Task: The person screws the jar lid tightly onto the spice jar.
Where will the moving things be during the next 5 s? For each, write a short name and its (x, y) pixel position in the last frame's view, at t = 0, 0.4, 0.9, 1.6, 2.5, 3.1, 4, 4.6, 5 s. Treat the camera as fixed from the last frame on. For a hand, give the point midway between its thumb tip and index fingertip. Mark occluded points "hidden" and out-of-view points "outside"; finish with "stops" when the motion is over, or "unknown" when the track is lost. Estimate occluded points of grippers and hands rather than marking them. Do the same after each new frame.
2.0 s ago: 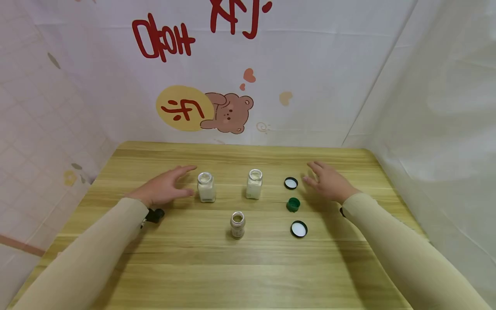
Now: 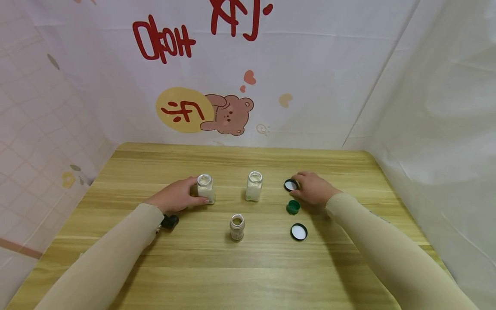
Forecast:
black jar lid with white liner: (291, 185) (291, 185) (292, 186) (292, 181) (289, 173) (282, 168) (259, 169) (246, 171) (239, 173)
right hand: (292, 187) (293, 189) (295, 189) (293, 186) (290, 178) (283, 173) (262, 174) (248, 176) (241, 177)

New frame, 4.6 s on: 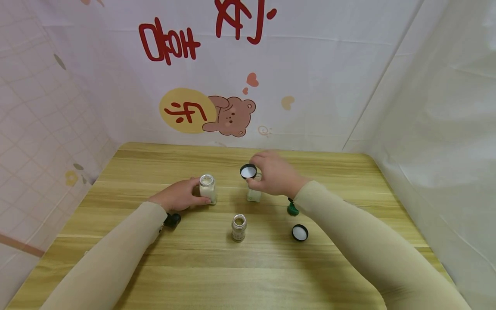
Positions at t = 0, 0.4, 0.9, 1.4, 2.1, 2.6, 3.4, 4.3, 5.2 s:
black jar lid with white liner: (248, 171) (242, 174) (234, 175) (228, 178) (224, 180) (222, 182) (220, 181) (217, 177) (209, 177)
right hand: (250, 176) (244, 177) (235, 178) (230, 181) (227, 185) (225, 186) (222, 184) (217, 180) (210, 181)

